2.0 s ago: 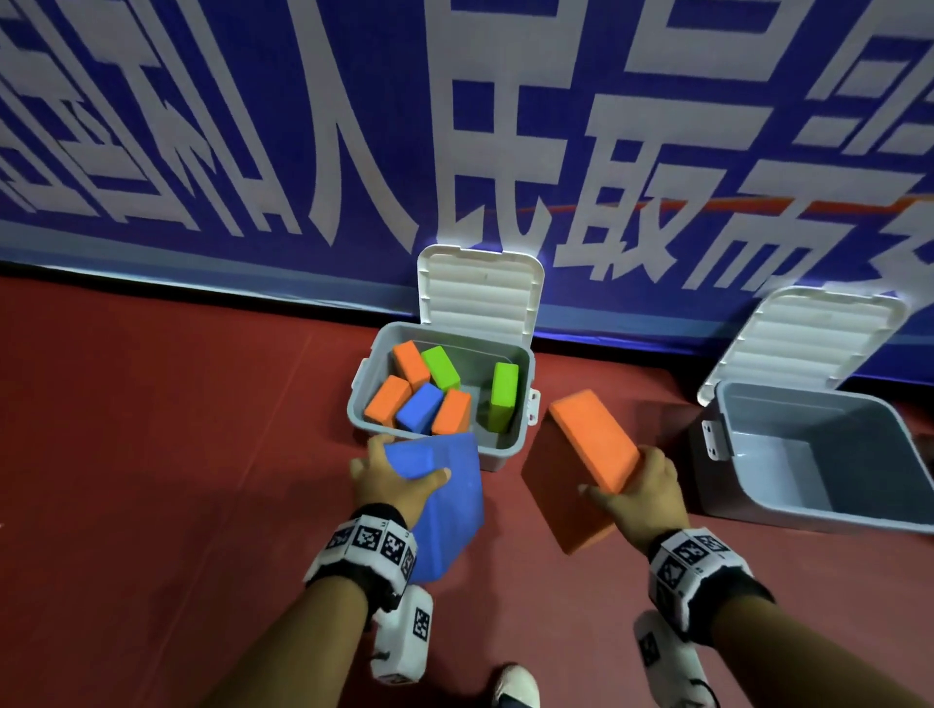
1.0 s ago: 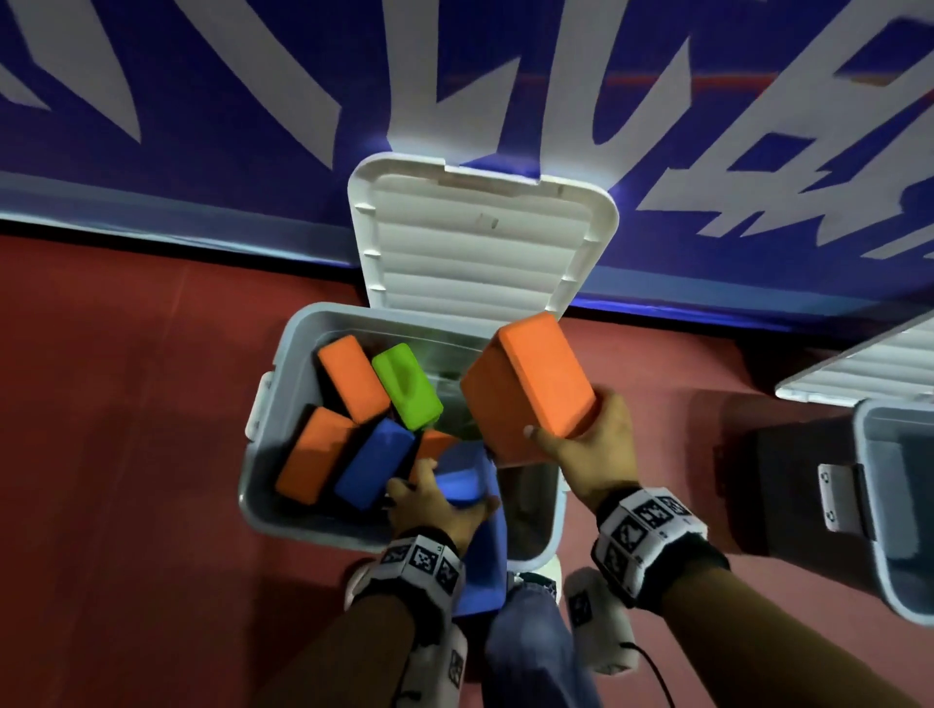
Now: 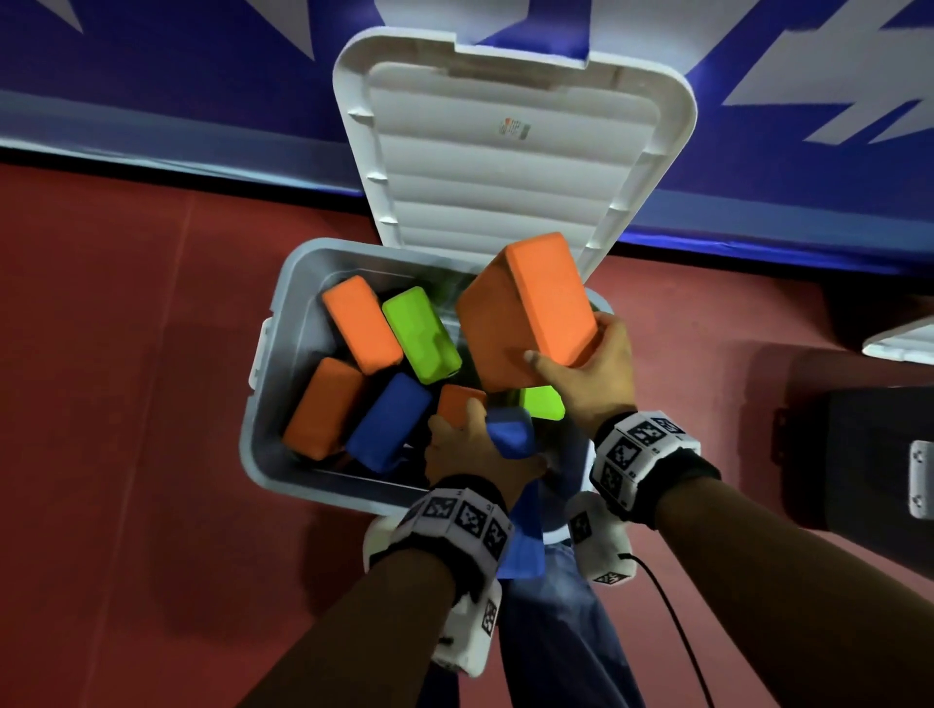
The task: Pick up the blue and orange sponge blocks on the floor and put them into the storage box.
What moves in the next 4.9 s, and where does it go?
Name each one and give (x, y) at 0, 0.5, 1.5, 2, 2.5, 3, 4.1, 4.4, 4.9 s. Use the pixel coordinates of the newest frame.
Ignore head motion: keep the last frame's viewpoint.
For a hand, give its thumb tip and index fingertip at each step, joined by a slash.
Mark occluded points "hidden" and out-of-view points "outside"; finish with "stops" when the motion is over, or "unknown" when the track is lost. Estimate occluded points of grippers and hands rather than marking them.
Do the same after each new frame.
blue sponge block: (515, 489) (490, 480) (515, 450) stops
orange sponge block: (527, 311) (496, 348) stops
left hand: (550, 455)/(487, 422) (518, 486)/(452, 436) (489, 417)/(452, 399) (433, 590)/(422, 521) outside outside outside outside outside
right hand: (528, 351)/(587, 314) (539, 360)/(587, 333) (603, 434)/(611, 416) (556, 696)/(561, 674) outside outside outside outside outside

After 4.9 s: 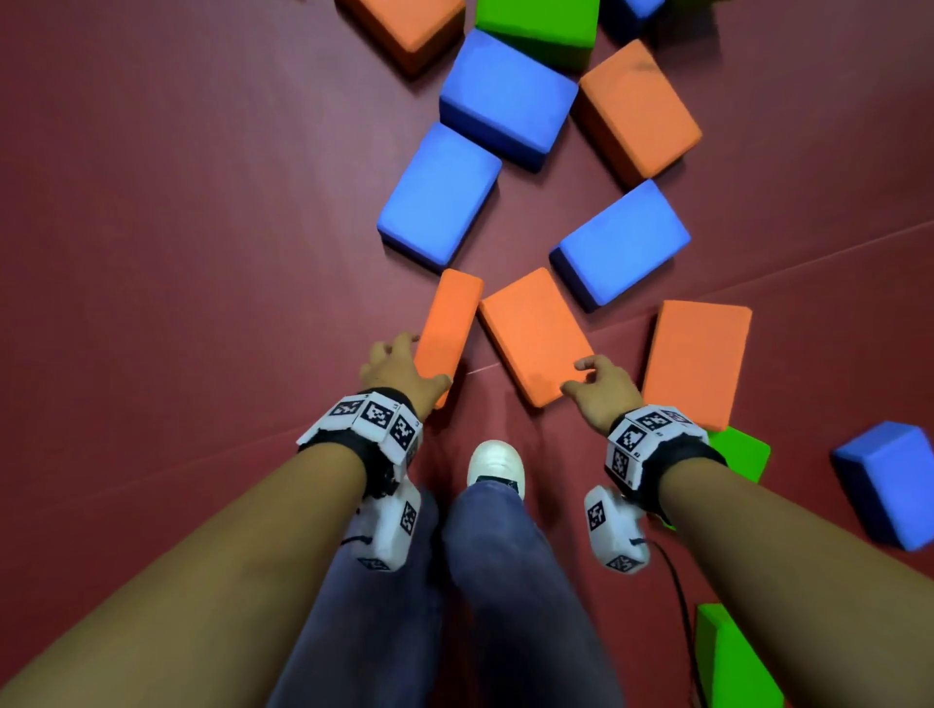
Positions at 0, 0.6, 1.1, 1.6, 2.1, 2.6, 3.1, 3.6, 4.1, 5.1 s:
orange sponge block: (447, 330) (449, 322) (348, 322) outside hidden hidden hidden hidden hidden outside
orange sponge block: (537, 336) (531, 337) (482, 375) (124, 504) hidden hidden hidden hidden outside outside
left hand: (445, 379)/(416, 341) (462, 360)/(421, 324) (366, 345)/(307, 325) outside unknown
right hand: (563, 383)/(575, 366) (540, 382)/(590, 337) (491, 387)/(541, 359) (83, 573)/(139, 393) unknown

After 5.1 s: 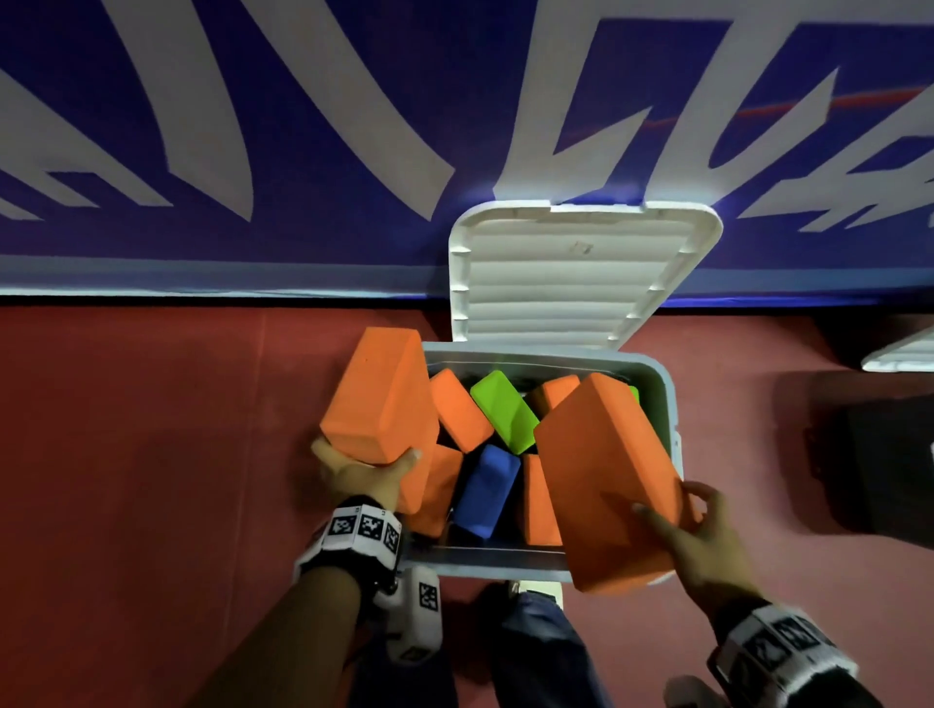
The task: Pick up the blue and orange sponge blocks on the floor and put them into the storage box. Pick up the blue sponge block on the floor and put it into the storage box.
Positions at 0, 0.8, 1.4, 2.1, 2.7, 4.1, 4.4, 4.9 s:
orange sponge block: (382, 412) (403, 385) (393, 427) (464, 418) (464, 418) (464, 418) hidden hidden
orange sponge block: (609, 482) (597, 484) (559, 470) (559, 470) (559, 470) (559, 470) hidden hidden
left hand: (415, 453)/(338, 438) (430, 421)/(351, 395) (420, 451)/(353, 439) (443, 440)/(421, 407) (497, 461)/(481, 434) unknown
right hand: (628, 501)/(673, 484) (609, 507)/(653, 492) (609, 496)/(639, 483) (600, 517)/(620, 497) (614, 522)/(618, 507) unknown

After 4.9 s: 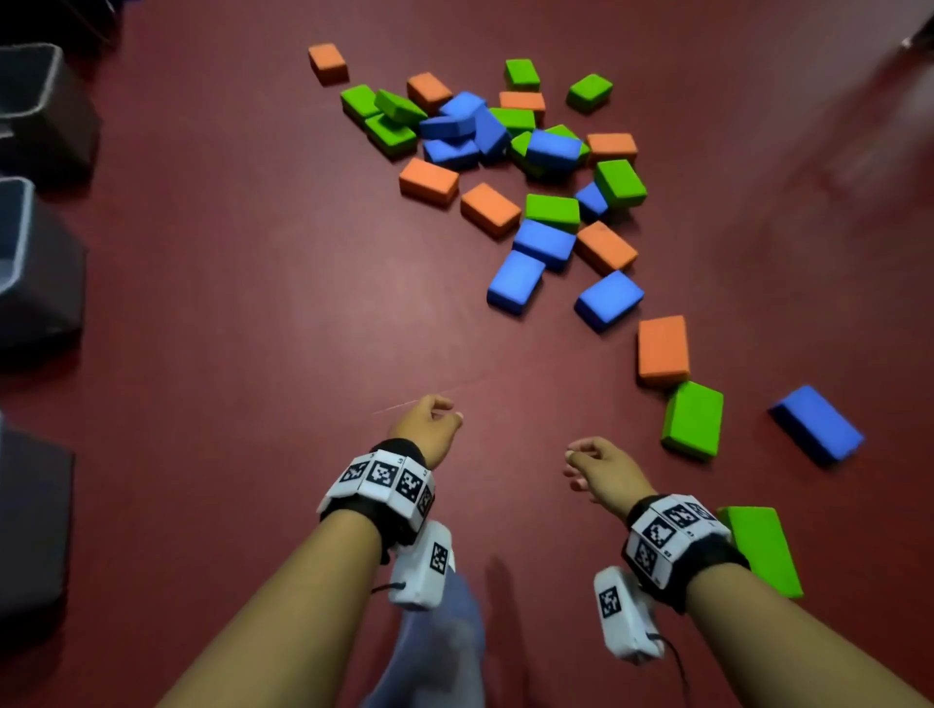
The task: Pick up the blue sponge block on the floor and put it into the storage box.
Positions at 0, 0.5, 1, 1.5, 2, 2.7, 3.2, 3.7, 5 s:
blue sponge block: (515, 280) (515, 280) (515, 280) (515, 280) (516, 274) (535, 275) (528, 251) (458, 163) outside
blue sponge block: (609, 299) (609, 299) (609, 299) (609, 299) (609, 299) (604, 292) (593, 264) (507, 170) outside
left hand: (459, 414)/(455, 409) (554, 232)/(558, 231) (532, 209)/(528, 210) (510, 246)/(494, 250) (510, 285)/(483, 286) (541, 291)/(521, 307) (528, 262)/(501, 274) (469, 178)/(453, 218) outside
right hand: (570, 452)/(568, 452) (628, 269)/(630, 268) (603, 217)/(605, 214) (575, 250)/(577, 251) (564, 283)/(566, 283) (593, 298)/(596, 305) (586, 262)/(608, 268) (505, 173)/(519, 156) outside

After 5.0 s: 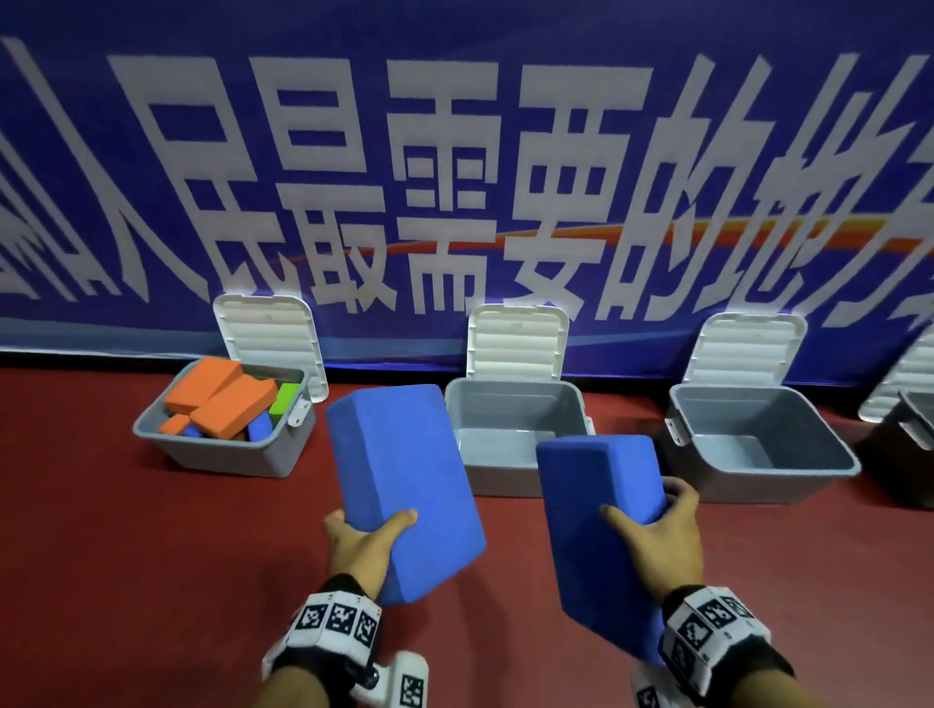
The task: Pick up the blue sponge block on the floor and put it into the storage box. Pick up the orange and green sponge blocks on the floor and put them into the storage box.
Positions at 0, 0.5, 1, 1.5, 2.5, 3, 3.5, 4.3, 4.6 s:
blue sponge block: (404, 489) (418, 337) (439, 348) (467, 406) (460, 414) stops
blue sponge block: (604, 537) (565, 376) (526, 366) (517, 397) (486, 418) stops
left hand: (415, 510)/(365, 503) (437, 379)/(398, 355) (447, 357)/(424, 359) (482, 417)/(464, 418) (473, 428)/(448, 427) (465, 426)/(450, 424) (486, 351)/(482, 352) (610, 418)/(610, 414) (732, 637)/(735, 629)
right hand: (597, 506)/(652, 478) (551, 350)/(592, 335) (528, 354)/(546, 335) (515, 391)/(534, 385) (476, 409)/(497, 409) (495, 414)/(510, 405) (524, 362)/(533, 366) (640, 467)/(644, 473) outside

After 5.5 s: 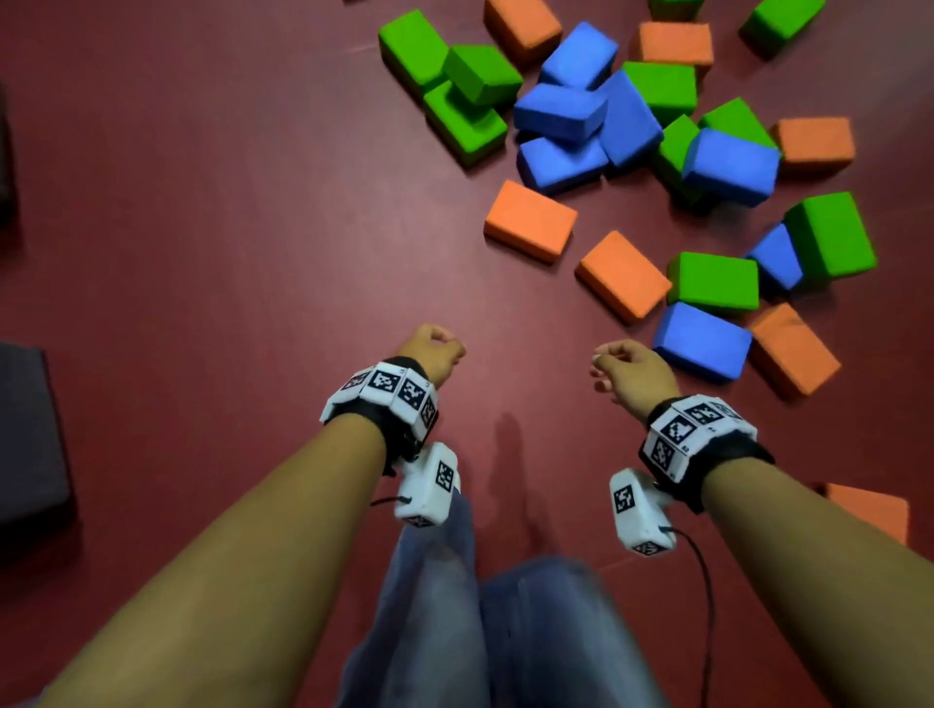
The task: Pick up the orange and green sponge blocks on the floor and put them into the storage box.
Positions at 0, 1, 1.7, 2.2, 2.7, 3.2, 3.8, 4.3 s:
orange sponge block: (530, 220) (530, 220) (532, 219) (522, 229) (528, 183) (432, 14) hidden hidden
orange sponge block: (623, 276) (623, 276) (612, 275) (603, 283) (589, 208) outside outside hidden
left hand: (460, 343)/(453, 343) (575, 187)/(566, 182) (529, 225)/(541, 198) (527, 240)/(528, 209) (528, 202)/(501, 170) (456, 10)/(335, 4) unknown
right hand: (594, 358)/(594, 359) (657, 224)/(658, 224) (601, 258)/(628, 232) (593, 264)/(622, 254) (598, 197)/(615, 170) outside outside unknown

